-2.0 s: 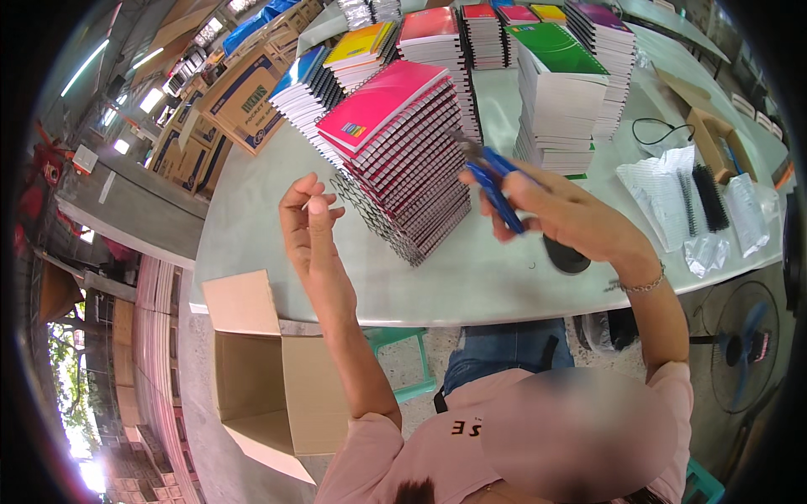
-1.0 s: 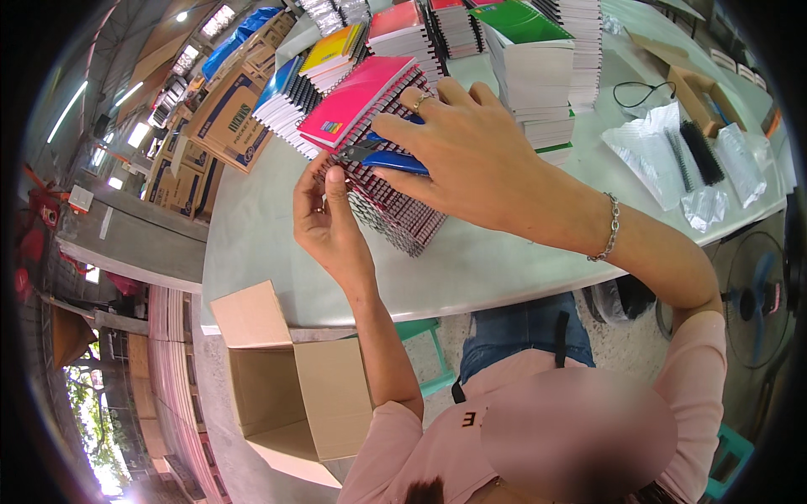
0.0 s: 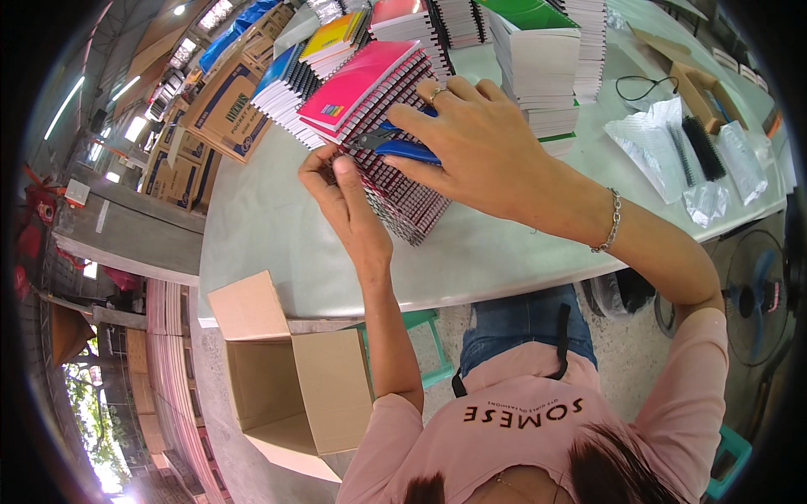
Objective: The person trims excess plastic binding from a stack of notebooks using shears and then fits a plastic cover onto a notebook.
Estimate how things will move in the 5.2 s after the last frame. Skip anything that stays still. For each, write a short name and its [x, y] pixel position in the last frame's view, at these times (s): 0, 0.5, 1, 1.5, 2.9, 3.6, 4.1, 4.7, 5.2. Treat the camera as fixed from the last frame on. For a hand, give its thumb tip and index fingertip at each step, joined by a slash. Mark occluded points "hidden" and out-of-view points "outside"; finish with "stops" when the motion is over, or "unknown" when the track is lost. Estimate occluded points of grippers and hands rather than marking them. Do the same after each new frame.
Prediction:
blue-handled cutting pliers: [388, 141] [386, 145] [391, 142] [393, 144] [386, 154] [396, 158] [407, 162] [415, 171] [415, 176]
bunch of black spiral binding clippings: [329, 170] [333, 174] [331, 173] [331, 175] [330, 170] [341, 181] [341, 189] [345, 194] [348, 198]
left hand: [328, 159]/[332, 147] [338, 159]/[341, 152] [339, 160]/[340, 152] [337, 160]/[337, 150] [336, 160]/[325, 145] [348, 166]/[348, 154] [340, 173]/[342, 157] [336, 179]/[337, 164] [351, 185]/[348, 173]
right hand: [397, 158]/[406, 121] [397, 167]/[413, 138] [397, 158]/[400, 116] [401, 164]/[408, 120] [388, 171]/[405, 145] [399, 176]/[416, 150] [411, 180]/[417, 143] [416, 191]/[426, 156] [418, 195]/[430, 166]

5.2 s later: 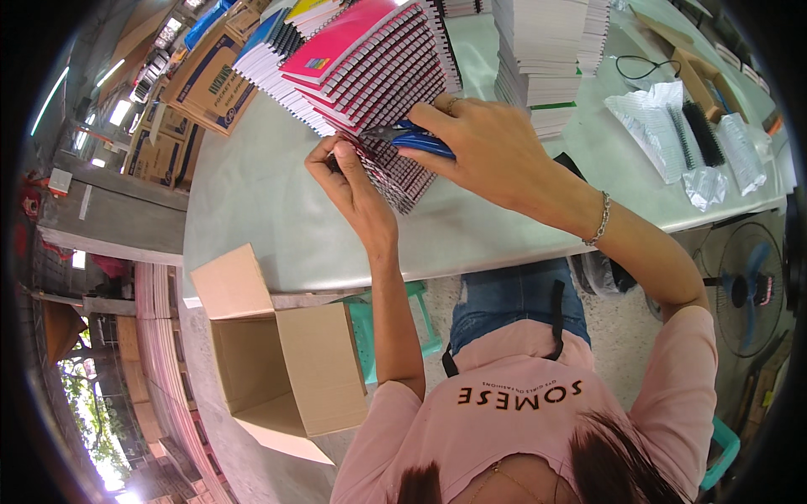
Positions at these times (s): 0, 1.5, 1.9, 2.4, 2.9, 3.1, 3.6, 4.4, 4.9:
blue-handled cutting pliers: [406, 136] [411, 146] [410, 146] [413, 148] [422, 146] [425, 148] [419, 154] [426, 158] [416, 160]
bunch of black spiral binding clippings: [333, 161] [343, 170] [353, 172] [356, 173] [346, 177] [349, 177] [362, 176] [349, 180] [362, 180]
left hand: [336, 147]/[334, 136] [347, 155]/[345, 146] [363, 158]/[359, 148] [365, 158]/[360, 149] [346, 164]/[352, 153] [348, 162]/[348, 149] [374, 162]/[361, 154] [349, 168]/[344, 156] [373, 166]/[362, 155]
right hand: [409, 156]/[423, 126] [415, 167]/[433, 141] [410, 164]/[424, 131] [415, 164]/[430, 137] [420, 165]/[433, 135] [422, 169]/[430, 126] [416, 172]/[433, 148] [422, 179]/[435, 140] [414, 180]/[426, 147]

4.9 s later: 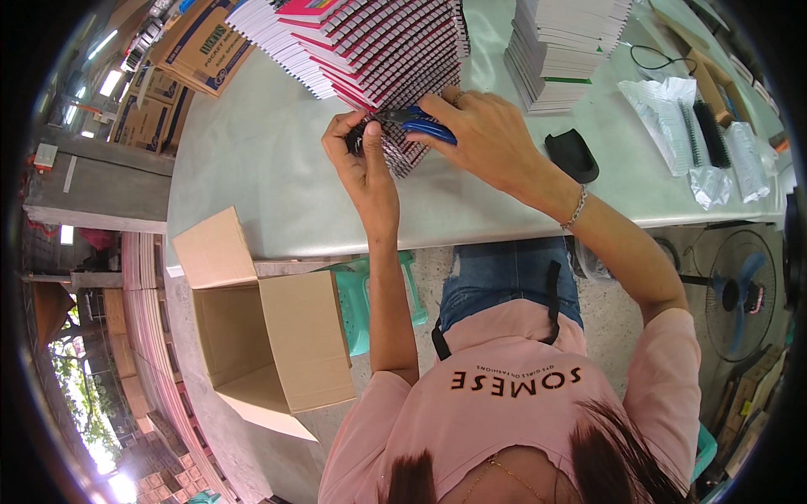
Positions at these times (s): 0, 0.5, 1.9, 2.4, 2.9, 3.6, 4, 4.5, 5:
blue-handled cutting pliers: [416, 121] [424, 123] [429, 129] [422, 135] [425, 138] [427, 142] [423, 142] [427, 144] [428, 147]
bunch of black spiral binding clippings: [356, 140] [359, 143] [356, 149] [365, 152] [370, 155] [373, 156] [372, 157] [376, 160] [377, 162]
left hand: [369, 125]/[358, 114] [374, 128]/[359, 119] [362, 136]/[355, 126] [378, 137]/[369, 130] [383, 144]/[371, 134] [385, 143]/[372, 133] [385, 146]/[378, 137] [393, 151]/[380, 140] [391, 150]/[381, 142]
right hand: [413, 143]/[428, 109] [420, 147]/[431, 104] [423, 155]/[441, 119] [417, 161]/[435, 128] [421, 162]/[433, 118] [424, 165]/[436, 122] [421, 166]/[437, 137] stops

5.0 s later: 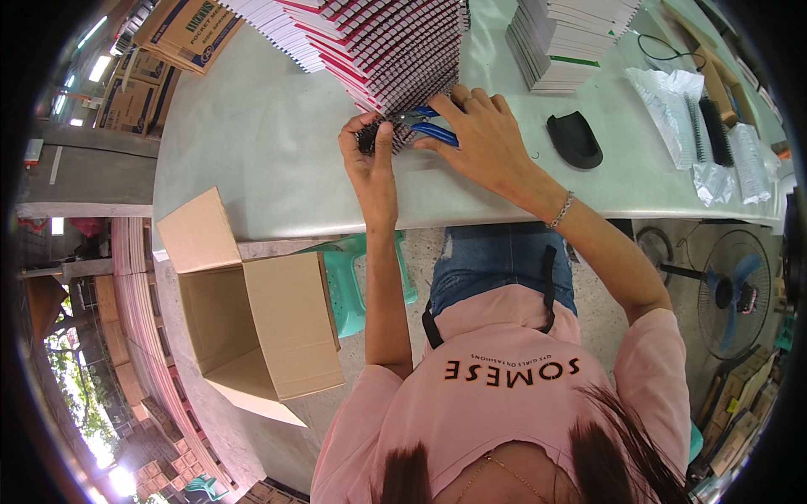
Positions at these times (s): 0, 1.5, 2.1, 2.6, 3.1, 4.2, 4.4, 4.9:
blue-handled cutting pliers: [422, 122] [425, 125] [431, 126] [423, 129] [435, 134] [430, 139] [427, 138] [437, 138]
bunch of black spiral binding clippings: [367, 137] [370, 140] [362, 145] [373, 145] [363, 150] [375, 151] [376, 151] [369, 151]
left hand: [383, 125]/[372, 117] [388, 130]/[376, 119] [372, 130]/[370, 121] [389, 134]/[377, 124] [372, 130]/[371, 123] [395, 141]/[378, 132] [397, 143]/[379, 134] [383, 137]/[373, 133]
right hand: [419, 146]/[434, 106] [421, 149]/[438, 109] [425, 150]/[447, 121] [422, 149]/[439, 115] [428, 154]/[446, 123] [424, 162]/[444, 127] [422, 162]/[442, 128] [430, 159]/[452, 133]

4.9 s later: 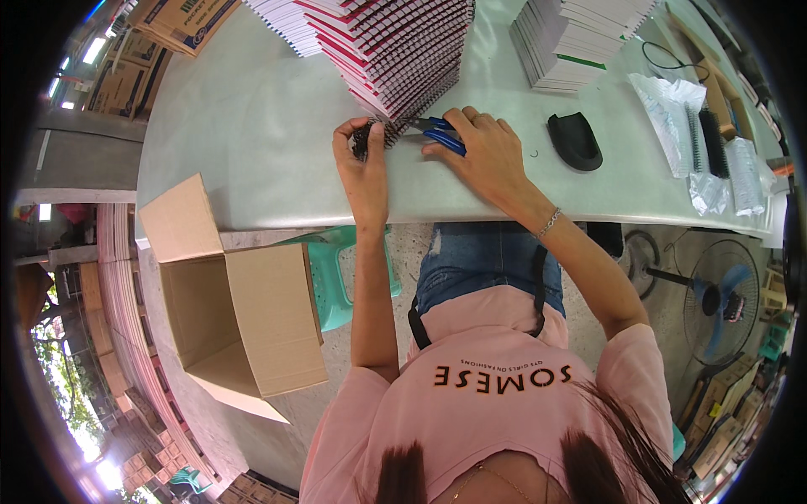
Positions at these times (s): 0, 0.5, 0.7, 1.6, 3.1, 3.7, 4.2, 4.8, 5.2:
blue-handled cutting pliers: [434, 130] [425, 132] [423, 134] [425, 133] [422, 135] [429, 136] [424, 136] [466, 136] [488, 137]
bunch of black spiral binding clippings: [362, 140] [364, 139] [364, 141] [375, 139] [380, 137] [380, 135] [382, 134] [420, 159] [597, 214]
left hand: [378, 126]/[368, 121] [377, 127]/[370, 118] [379, 130]/[374, 120] [391, 134]/[381, 124] [392, 136]/[376, 132] [390, 137]/[373, 134] [391, 138]/[376, 134] [434, 160]/[426, 164] [606, 228]/[600, 212]
right hand: [425, 151]/[450, 125] [420, 154]/[440, 122] [418, 154]/[439, 124] [419, 152]/[441, 126] [421, 156]/[440, 129] [428, 158]/[446, 124] [419, 159]/[442, 134] [458, 152]/[477, 121] [640, 221]/[623, 207]

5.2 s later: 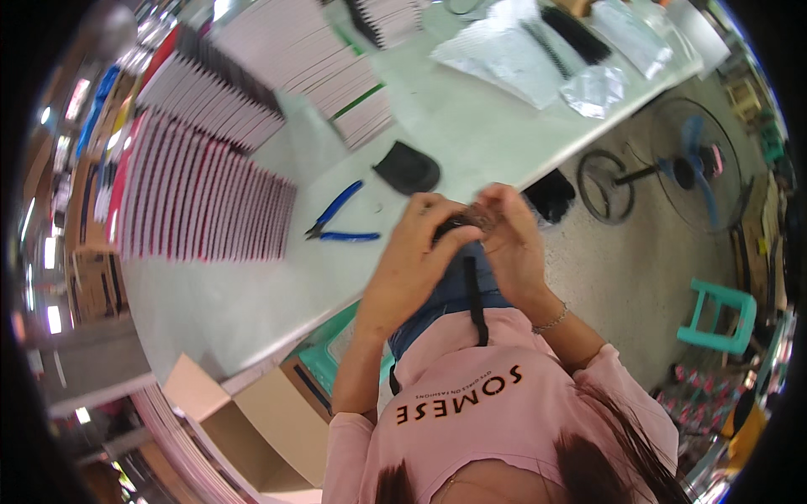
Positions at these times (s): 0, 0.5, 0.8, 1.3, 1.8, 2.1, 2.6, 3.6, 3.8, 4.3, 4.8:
blue-handled cutting pliers: [335, 219] [335, 219] [335, 219] [335, 219] [315, 197] [180, 233] [190, 258] [197, 245] [203, 264] [209, 241] [216, 241]
bunch of black spiral binding clippings: [459, 224] [565, 203] hidden hidden hidden hidden hidden hidden hidden hidden hidden
left hand: [473, 233]/[465, 217] [574, 203]/[562, 199] [568, 188]/[558, 180] [411, 355]/[439, 298] [89, 264]/[90, 234] [100, 208]/[103, 186] [122, 199]/[112, 187] [119, 200]/[114, 187] [119, 202]/[114, 189] [117, 202]/[113, 188] [115, 210]/[111, 191]
right hand: [515, 193]/[490, 193] [574, 248]/[567, 246] [576, 253]/[571, 254] [405, 222]/[394, 185] [321, 227]/[318, 183] [211, 253]/[186, 195] [191, 259]/[203, 229] [214, 258]/[197, 210] [199, 266]/[217, 258] [225, 260]/[215, 212] [231, 255]/[218, 211]

